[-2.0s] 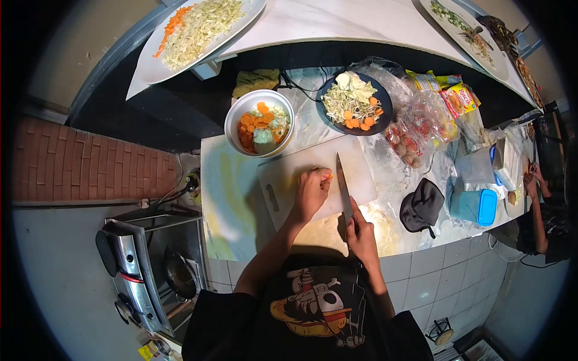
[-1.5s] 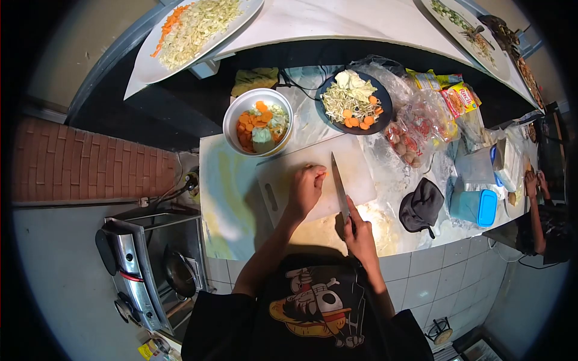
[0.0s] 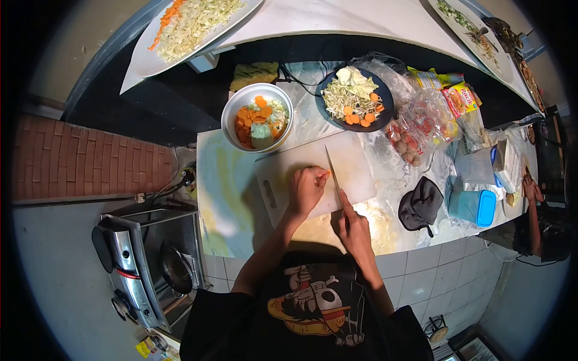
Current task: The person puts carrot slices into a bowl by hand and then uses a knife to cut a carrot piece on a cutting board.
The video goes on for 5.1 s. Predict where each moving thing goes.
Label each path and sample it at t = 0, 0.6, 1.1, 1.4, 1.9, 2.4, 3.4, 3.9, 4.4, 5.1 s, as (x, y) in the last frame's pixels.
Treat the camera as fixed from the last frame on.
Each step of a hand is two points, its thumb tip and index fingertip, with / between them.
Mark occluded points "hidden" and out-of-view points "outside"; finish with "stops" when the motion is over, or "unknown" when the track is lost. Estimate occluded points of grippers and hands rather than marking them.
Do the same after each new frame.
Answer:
kitchen knife: (339, 190) (339, 190) (336, 191) (335, 191) (337, 191) (349, 190) (326, 192) (333, 189) stops
bunch of thin carrot slices: (326, 175) (326, 175) (326, 176) (326, 176) (323, 175) (316, 177) (301, 181) (313, 167) (317, 165) (319, 167)
left hand: (327, 172)/(326, 169) (327, 172)/(325, 171) (327, 172)/(326, 170) (327, 172)/(326, 170) (325, 172)/(324, 168) (327, 173)/(327, 162) (297, 174)/(297, 166) (309, 169)/(309, 164) (316, 164)/(316, 161) (319, 165)/(318, 158)
right hand: (345, 216)/(344, 188) (345, 219)/(346, 190) (342, 222)/(345, 191) (339, 224)/(343, 191) (344, 223)/(346, 192) (356, 215)/(355, 192) (337, 219)/(331, 192) (344, 212)/(342, 187) stops

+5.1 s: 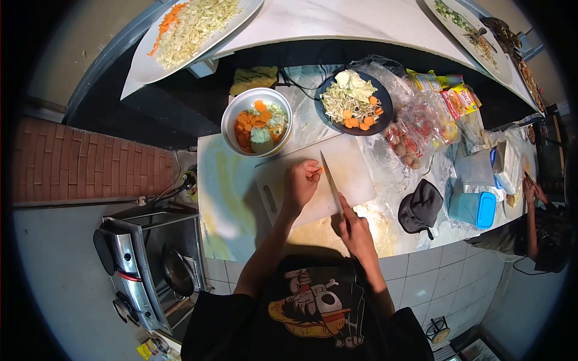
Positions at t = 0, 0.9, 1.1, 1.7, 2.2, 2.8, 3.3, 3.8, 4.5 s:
kitchen knife: (335, 193) (334, 191) (332, 190) (331, 190) (331, 190) (345, 187) (337, 190) (313, 204) (330, 199)
bunch of thin carrot slices: (319, 171) (320, 169) (320, 170) (320, 170) (320, 170) (319, 174) (303, 177) (303, 180) (302, 185)
left hand: (319, 169)/(317, 162) (318, 169)/(316, 162) (318, 169)/(317, 162) (318, 169)/(316, 163) (318, 169)/(316, 163) (320, 168)/(319, 158) (307, 173)/(305, 165) (290, 174)/(293, 164) (296, 184)/(296, 178)
right hand: (344, 218)/(342, 192) (341, 218)/(340, 189) (340, 218)/(339, 189) (338, 219)/(339, 189) (335, 221)/(338, 190) (353, 216)/(353, 188) (347, 217)/(346, 190) (328, 225)/(319, 198) (340, 220)/(335, 197)

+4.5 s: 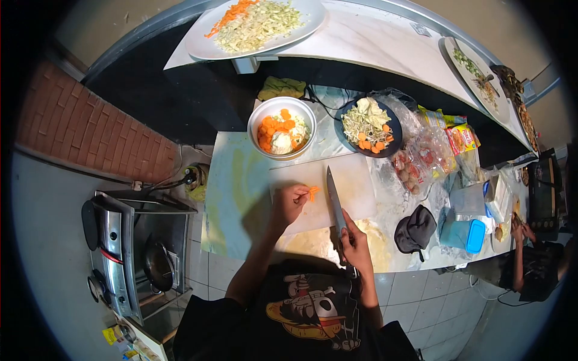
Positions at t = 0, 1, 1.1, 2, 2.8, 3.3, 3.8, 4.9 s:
kitchen knife: (337, 209) (332, 211) (329, 212) (325, 213) (324, 214) (324, 214) (322, 193) (342, 164)
bunch of thin carrot slices: (312, 193) (316, 189) (315, 189) (314, 189) (313, 190) (312, 189) (306, 161) hidden
left hand: (306, 191)/(307, 186) (316, 194)/(317, 182) (315, 193)/(316, 182) (312, 189)/(314, 184) (309, 192)/(311, 183) (308, 190)/(309, 183) (302, 165)/(300, 156) (281, 114)/(280, 110)
right hand: (344, 230)/(342, 208) (340, 228)/(339, 209) (339, 228)/(336, 209) (336, 229)/(330, 211) (334, 228)/(330, 211) (335, 227)/(330, 210) (335, 210)/(328, 189) (352, 188)/(348, 164)

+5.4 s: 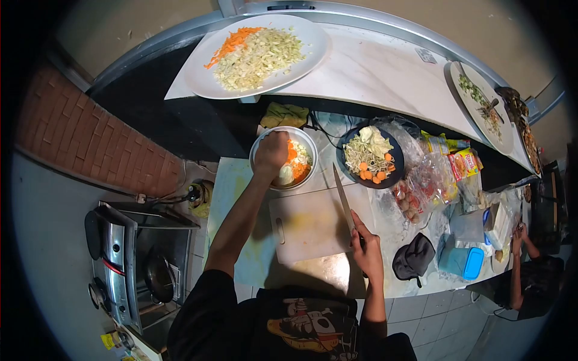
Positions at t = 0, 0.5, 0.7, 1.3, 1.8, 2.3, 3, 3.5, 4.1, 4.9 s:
kitchen knife: (346, 208) (348, 218) (336, 233) (326, 239) (325, 237) stops
small carrot piece: hidden (277, 142) (286, 162) (314, 219) stops
left hand: (285, 140)/(284, 139) (277, 143)/(277, 141) (289, 176)/(291, 173) (312, 222)/(315, 214) stops
right hand: (355, 232)/(354, 209) (354, 241)/(355, 219) (344, 253)/(345, 229) (332, 260)/(332, 235) (330, 261)/(331, 232) (332, 261)/(332, 231) (328, 261)/(331, 232) stops

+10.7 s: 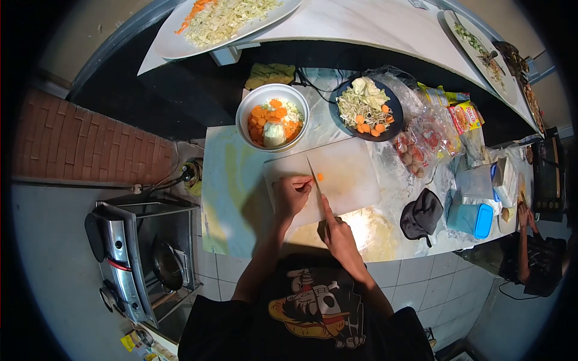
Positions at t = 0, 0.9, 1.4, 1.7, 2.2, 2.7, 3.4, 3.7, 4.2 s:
right hand: (327, 226)/(327, 195) (326, 228)/(327, 195) (327, 226)/(327, 194) (327, 225)/(327, 193) (325, 227)/(325, 194) (326, 227)/(327, 194) (327, 224)/(326, 192) (329, 222)/(329, 190) (337, 221)/(339, 189)

